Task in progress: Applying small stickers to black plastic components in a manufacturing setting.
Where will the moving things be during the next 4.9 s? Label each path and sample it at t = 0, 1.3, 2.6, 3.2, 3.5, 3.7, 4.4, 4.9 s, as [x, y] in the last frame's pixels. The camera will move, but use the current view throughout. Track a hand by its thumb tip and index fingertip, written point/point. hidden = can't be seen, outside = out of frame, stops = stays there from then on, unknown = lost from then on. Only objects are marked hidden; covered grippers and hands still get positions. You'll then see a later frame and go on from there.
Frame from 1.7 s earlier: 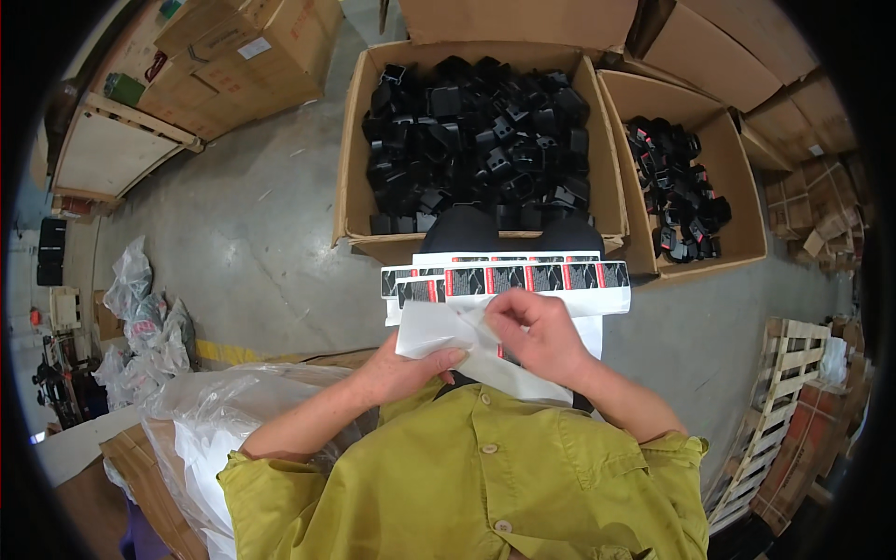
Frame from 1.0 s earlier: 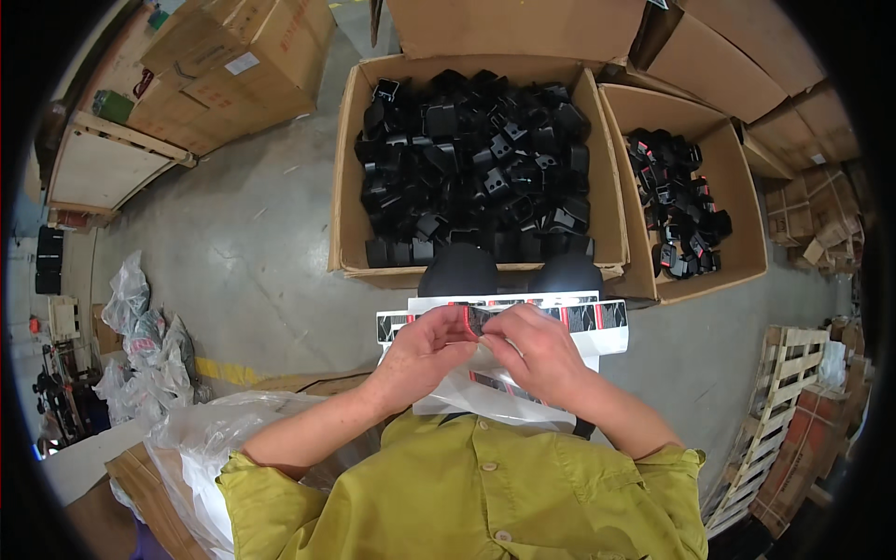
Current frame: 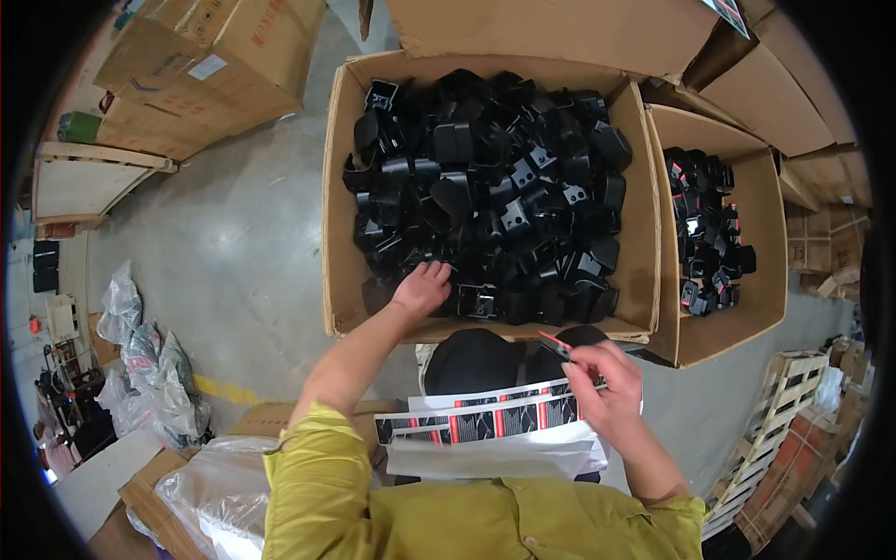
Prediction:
white sticker backing strip: [490, 456] [490, 456] [490, 456] [490, 456] [490, 456] [490, 456] [503, 448] [475, 498]
red and black sticker: [557, 347] [647, 408] [543, 472] [540, 454] [539, 454] [591, 416] hidden hidden
black plastic component: [431, 287] [537, 477] [526, 471] [524, 459] [518, 469] [577, 418] hidden hidden
strip of red and black stickers: [525, 419] [525, 419] hidden hidden hidden hidden [540, 392] [548, 450]
left hand: [438, 291]/[442, 283] [522, 480]/[535, 451] [516, 484]/[525, 459] [514, 479]/[514, 454] [507, 477]/[519, 462] [530, 455]/[536, 416] [484, 444]/[497, 425] [464, 523]/[478, 537]
right hand: [569, 369]/[574, 360] [564, 487]/[629, 433] [560, 485]/[557, 478] [546, 463]/[569, 446] [531, 460]/[530, 431] [623, 403]/[609, 391] [549, 404]/[558, 368] [542, 480]/[531, 450]

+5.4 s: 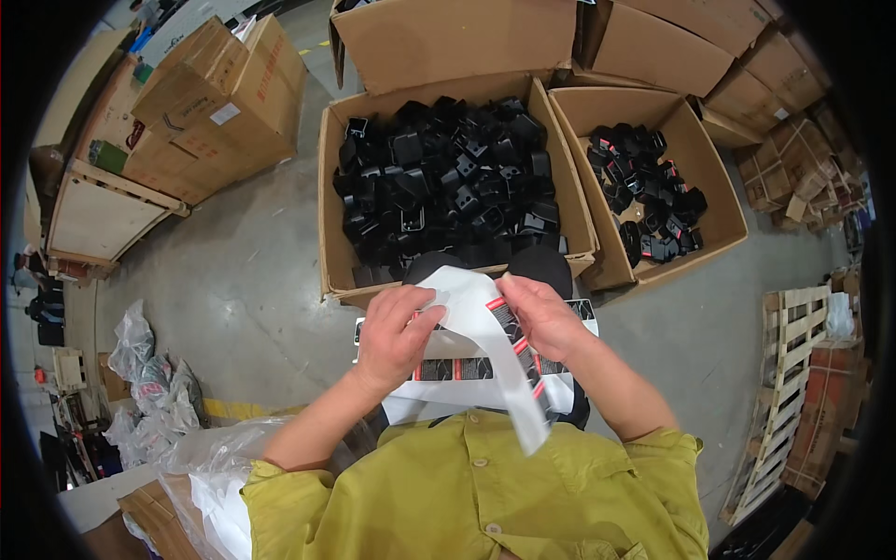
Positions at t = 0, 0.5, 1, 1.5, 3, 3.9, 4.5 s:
white sticker backing strip: [476, 325] [455, 308] [457, 342] stops
red and black sticker: [505, 318] [477, 293] [485, 331] [493, 315] [536, 219] [485, 250] [463, 271]
black plastic component: hidden hidden hidden hidden [426, 210] [442, 264] [448, 281]
left hand: [426, 320]/[439, 307] [453, 307]/[461, 303] [467, 336]/[472, 336] [438, 408]/[437, 419] [412, 232]/[416, 223] [421, 265]/[441, 251] [434, 284]/[449, 271]
right hand: [500, 291]/[488, 291] [493, 303]/[499, 284] [486, 327]/[484, 329] [506, 309]/[509, 312] [540, 245]/[543, 236] [499, 261]/[504, 257] [478, 281]/[484, 285]

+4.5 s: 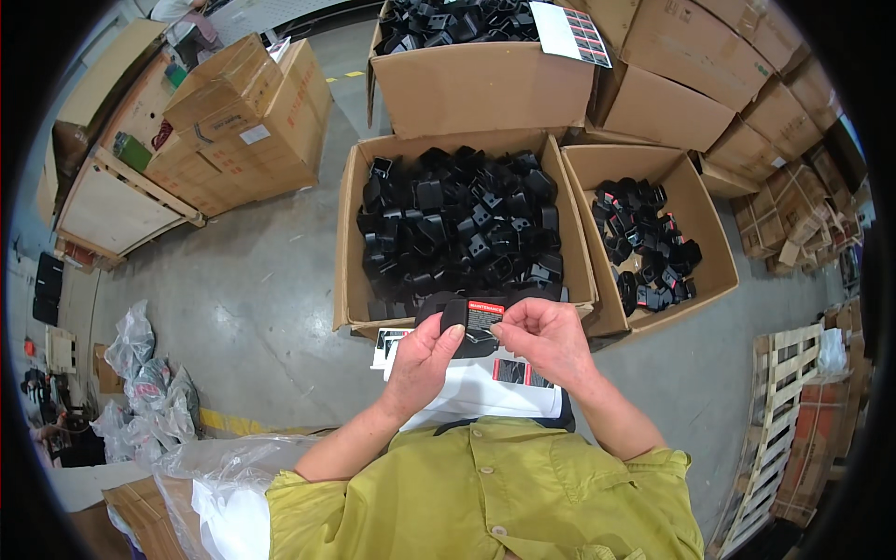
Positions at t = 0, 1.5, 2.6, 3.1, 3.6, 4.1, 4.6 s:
white sticker backing strip: [476, 381] [476, 381] [485, 399] [454, 348] [496, 334] [464, 333] [435, 327]
red and black sticker: [484, 319] [504, 320] hidden hidden hidden hidden hidden
black plastic component: [470, 326] [494, 324] hidden hidden hidden hidden hidden
red and black sticker: [510, 371] [510, 371] [489, 396] [488, 351] [497, 310] [488, 331] [494, 347]
red and black sticker: [540, 377] [540, 377] [542, 393] [535, 370] [528, 345] [515, 356] [518, 367]
strip of red and black stickers: hidden hidden hidden [487, 383] [502, 365] stops
left hand: [460, 328]/[471, 318] [471, 318]/[474, 297] [461, 415]/[462, 397] [464, 346]/[466, 315] [451, 317]/[475, 320] [458, 327]/[461, 319] [476, 341]/[472, 336]
right hand: [497, 329]/[501, 332] [520, 297]/[511, 300] [493, 390]/[481, 377] [512, 351]/[505, 347] [510, 326]/[502, 325] [503, 336]/[503, 329] [498, 342]/[499, 337]

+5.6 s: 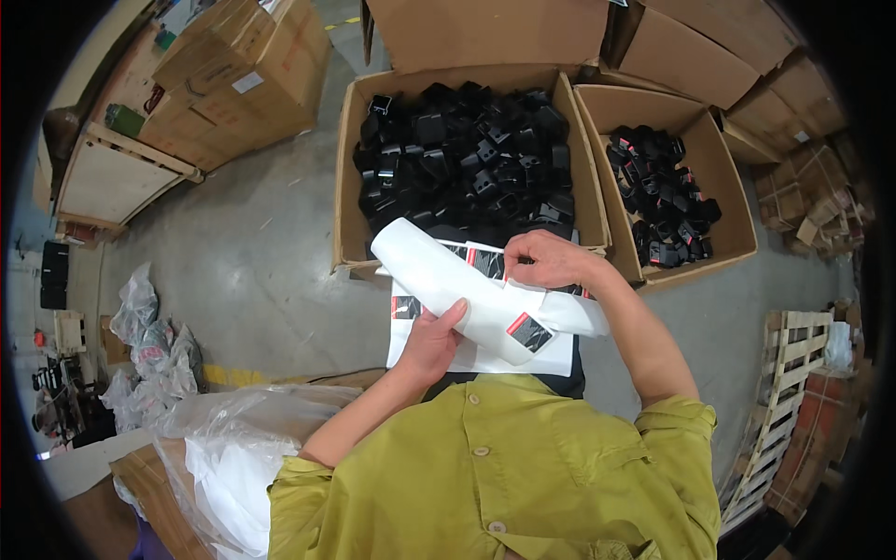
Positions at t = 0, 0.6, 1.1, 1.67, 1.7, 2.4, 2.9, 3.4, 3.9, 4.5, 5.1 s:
white sticker backing strip: [469, 294] [472, 330] stops
red and black sticker: [524, 291] [524, 287] [490, 253] [512, 223] [513, 225] [546, 185] [507, 235] [497, 255] [490, 258] stops
black plastic component: hidden hidden hidden [420, 203] [421, 203] [426, 163] [481, 233] [480, 261] stops
left hand: [462, 308]/[465, 296] [458, 382]/[460, 376] [474, 252]/[482, 242] [408, 198]/[405, 181] [417, 200]/[416, 185] [418, 172]/[404, 149] [468, 232]/[467, 218] [469, 255]/[476, 243] [465, 261]/[472, 248] unknown
right hand: [516, 280]/[514, 280] [529, 271]/[531, 273] [522, 247]/[522, 246] [523, 230]/[526, 230] [525, 236]/[528, 236] [551, 213]/[555, 202] [523, 241]/[523, 240] [509, 263]/[514, 269] [503, 266]/[508, 272] stops

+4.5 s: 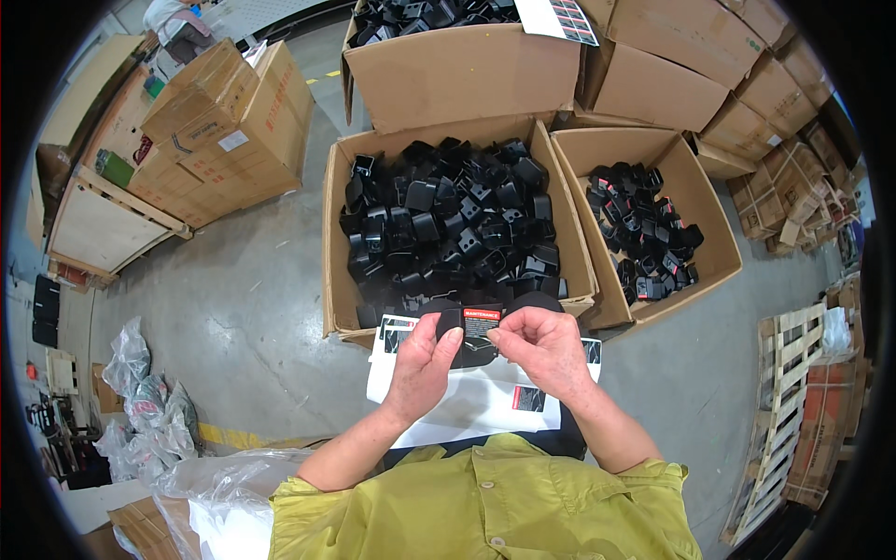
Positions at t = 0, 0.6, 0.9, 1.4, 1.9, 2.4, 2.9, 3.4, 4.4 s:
white sticker backing strip: [469, 392] [469, 392] [469, 392] [469, 392] [469, 392] [469, 392] [469, 392] [469, 392] [459, 415]
red and black sticker: [480, 328] [478, 325] [481, 325] [491, 332] [197, 392] [197, 538] [575, 277] hidden hidden
black plastic component: [466, 335] [466, 333] [468, 335] [480, 344] [211, 399] [205, 540] [555, 288] hidden hidden
red and black sticker: [528, 399] [528, 399] [528, 399] [528, 399] [528, 399] [528, 399] [528, 399] [528, 399] [517, 417]
strip of red and black stickers: hidden hidden hidden hidden [509, 347] [492, 339] [517, 355] [495, 346] [488, 372]
right hand: [494, 335]/[498, 338] [491, 333]/[496, 337] [489, 332]/[500, 336] [474, 360]/[490, 302] [486, 316]/[489, 303] [499, 341]/[501, 315] [577, 298]/[560, 277] [499, 334]/[500, 313] [503, 422]/[498, 394]

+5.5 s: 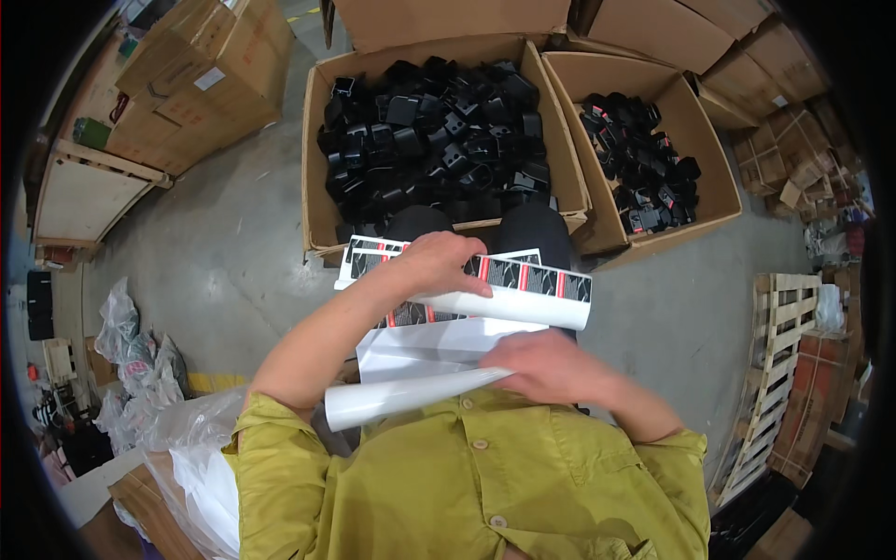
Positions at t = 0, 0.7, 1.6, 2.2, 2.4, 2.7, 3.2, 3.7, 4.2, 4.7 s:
white sticker backing strip: [427, 392] [415, 197] [352, 231] hidden hidden hidden hidden hidden hidden hidden
red and black sticker: hidden [510, 257] [474, 235] [497, 228] [478, 250] [469, 242] [471, 197] [457, 190] [455, 171] [456, 89]
black plastic component: hidden hidden hidden hidden hidden hidden hidden hidden [486, 204] [483, 154]
strip of red and black stickers: [483, 284] [463, 300] [463, 300] [463, 300] [463, 300] [463, 300] [463, 300] [463, 300] [478, 277] [478, 257]
left hand: [486, 297]/[478, 257] [464, 239]/[469, 232] [379, 250]/[368, 229] [332, 501]/[330, 486] [318, 495]/[316, 477] [159, 434]/[165, 430] [460, 221]/[466, 192] [455, 213]/[453, 174] [456, 261]/[448, 222] [447, 236]/[437, 193]
right hand: [506, 378]/[492, 352] [500, 232]/[502, 212] [504, 213]/[493, 217] [510, 202]/[502, 207] [501, 223]/[495, 233] [486, 221]/[483, 229] [496, 200]/[491, 198] [476, 199]/[480, 201] [481, 206]/[466, 179] [477, 151]/[464, 109]

